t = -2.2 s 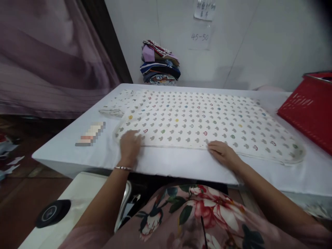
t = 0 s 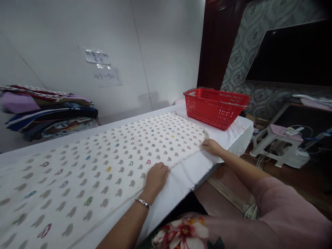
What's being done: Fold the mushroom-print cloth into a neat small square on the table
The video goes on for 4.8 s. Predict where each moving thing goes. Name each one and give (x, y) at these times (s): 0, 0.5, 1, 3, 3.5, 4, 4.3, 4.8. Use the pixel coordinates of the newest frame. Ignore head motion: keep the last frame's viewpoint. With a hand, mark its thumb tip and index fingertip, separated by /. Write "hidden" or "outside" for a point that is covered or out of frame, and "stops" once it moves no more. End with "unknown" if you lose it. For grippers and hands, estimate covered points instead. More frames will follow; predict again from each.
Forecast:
white mushroom-print cloth: (106, 159) (107, 158) (109, 157) (142, 151) (125, 164) (123, 160) (121, 161) (120, 160)
left hand: (168, 171)/(168, 172) (171, 168)/(170, 169) (177, 160)/(176, 163) (169, 177)/(170, 179) outside outside outside outside
right hand: (203, 146)/(201, 148) (210, 141)/(206, 140) unknown

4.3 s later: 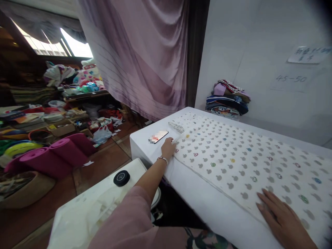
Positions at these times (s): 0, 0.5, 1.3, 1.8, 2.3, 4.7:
white mushroom-print cloth: (258, 163) (256, 161) (266, 163) (274, 168) (262, 161) outside
left hand: (175, 143)/(173, 140) (175, 142)/(175, 142) (175, 139)/(174, 141) (184, 132)/(181, 134) (198, 135)/(194, 137) outside
right hand: (261, 211)/(259, 193) (260, 212)/(259, 193) (260, 193)/(255, 182) (215, 156)/(214, 150) (190, 144)/(194, 136) outside

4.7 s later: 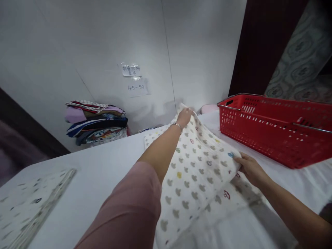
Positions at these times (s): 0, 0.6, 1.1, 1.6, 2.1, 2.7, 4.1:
white mushroom-print cloth: (195, 166) (198, 166) (194, 165) (199, 165) (198, 167) (198, 170) (162, 216)
left hand: (191, 111)/(190, 112) (191, 238)/(191, 222) (183, 227)/(189, 215) (194, 214)/(198, 210) (191, 231)/(202, 221) (173, 247)/(182, 229) outside
right hand: (233, 160)/(228, 156) (240, 164)/(241, 163) (244, 163)/(247, 165) (254, 163)/(255, 164) (260, 174)/(263, 176) (266, 182)/(274, 187) (240, 235)/(232, 233)

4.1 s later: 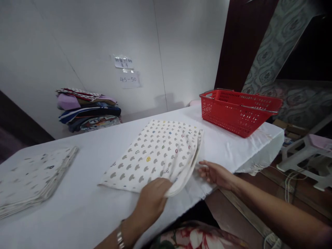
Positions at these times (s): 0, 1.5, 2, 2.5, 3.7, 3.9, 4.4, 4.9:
white mushroom-print cloth: (158, 154) (159, 159) (146, 123) (134, 88) (149, 145) stops
left hand: (166, 192)/(172, 191) (132, 215)/(139, 205) unknown
right hand: (203, 163)/(200, 165) (202, 140)/(205, 140) unknown

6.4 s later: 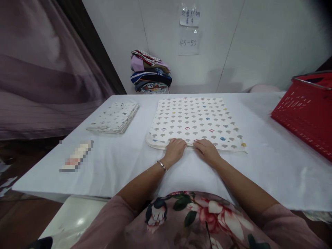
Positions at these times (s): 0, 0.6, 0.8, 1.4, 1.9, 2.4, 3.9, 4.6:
right hand: (196, 148)/(192, 145) (199, 147)/(193, 143) (208, 146)/(203, 141) (207, 145)/(203, 145) (209, 147)/(206, 148) (208, 148)/(206, 149) (225, 146)/(221, 145) (245, 144)/(250, 151)

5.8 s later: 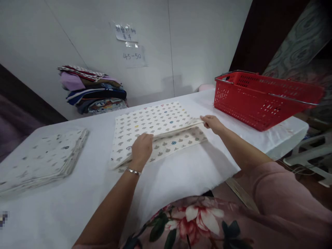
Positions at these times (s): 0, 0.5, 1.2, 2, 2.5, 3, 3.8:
left hand: (152, 141)/(154, 138) (159, 156)/(163, 154) (160, 156)/(163, 155) (161, 156)/(163, 153) (170, 153)/(170, 151) (170, 147)/(170, 149) (168, 151)/(169, 152)
right hand: (199, 119)/(205, 125) (201, 134)/(207, 138) (201, 136)/(208, 142) (208, 140)/(203, 139) (198, 142)/(196, 143) (195, 139)/(194, 141) (194, 141)/(192, 143)

